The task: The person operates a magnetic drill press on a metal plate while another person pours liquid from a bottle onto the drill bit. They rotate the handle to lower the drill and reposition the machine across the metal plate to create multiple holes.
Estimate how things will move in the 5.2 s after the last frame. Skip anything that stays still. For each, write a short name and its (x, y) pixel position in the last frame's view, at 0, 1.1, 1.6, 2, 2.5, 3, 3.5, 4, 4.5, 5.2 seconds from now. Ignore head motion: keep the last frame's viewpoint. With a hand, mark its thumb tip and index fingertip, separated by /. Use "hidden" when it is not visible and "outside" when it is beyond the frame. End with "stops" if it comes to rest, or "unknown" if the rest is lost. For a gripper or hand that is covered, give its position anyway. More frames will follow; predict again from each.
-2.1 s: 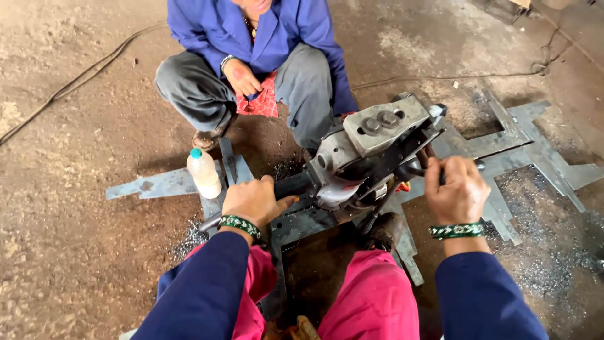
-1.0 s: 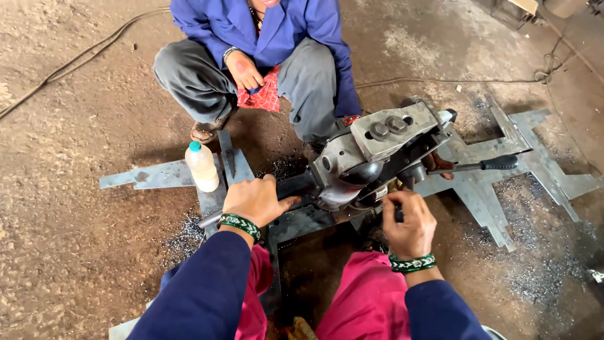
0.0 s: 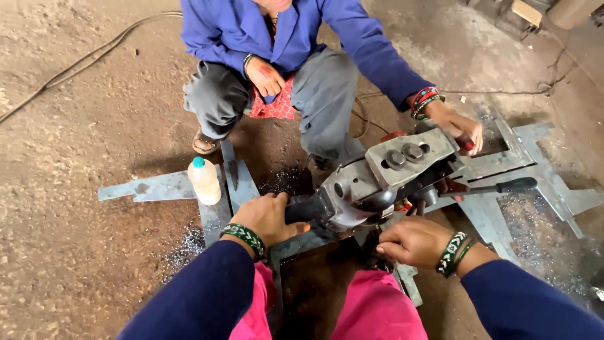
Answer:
left hand: (307, 229)/(278, 208) (310, 230)/(277, 223) stops

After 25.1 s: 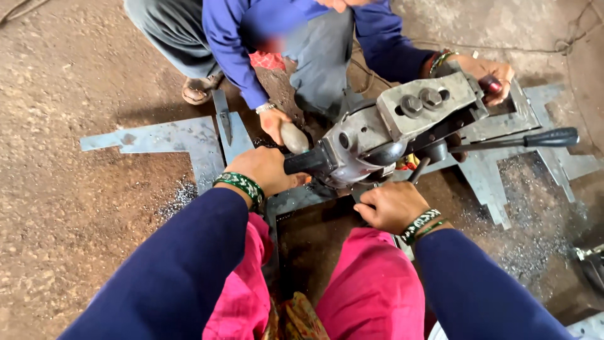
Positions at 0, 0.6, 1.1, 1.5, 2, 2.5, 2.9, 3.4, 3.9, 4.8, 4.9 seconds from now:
left hand: (309, 186)/(274, 178) (310, 184)/(278, 156) (310, 186)/(277, 176) (310, 183)/(279, 164) (310, 184)/(277, 170) (311, 184)/(279, 176) (311, 185)/(279, 176) (312, 185)/(281, 179) (312, 182)/(279, 175) (282, 175)/(252, 181) (269, 176)/(251, 177)
right hand: (360, 211)/(378, 216) (361, 211)/(379, 216) (360, 211)/(376, 216) (360, 212)/(377, 216) (359, 210)/(376, 214) (359, 210)/(376, 214) (359, 210)/(375, 215) (360, 211)/(375, 215) (360, 211)/(376, 216) (347, 203)/(357, 207) (348, 201)/(355, 206)

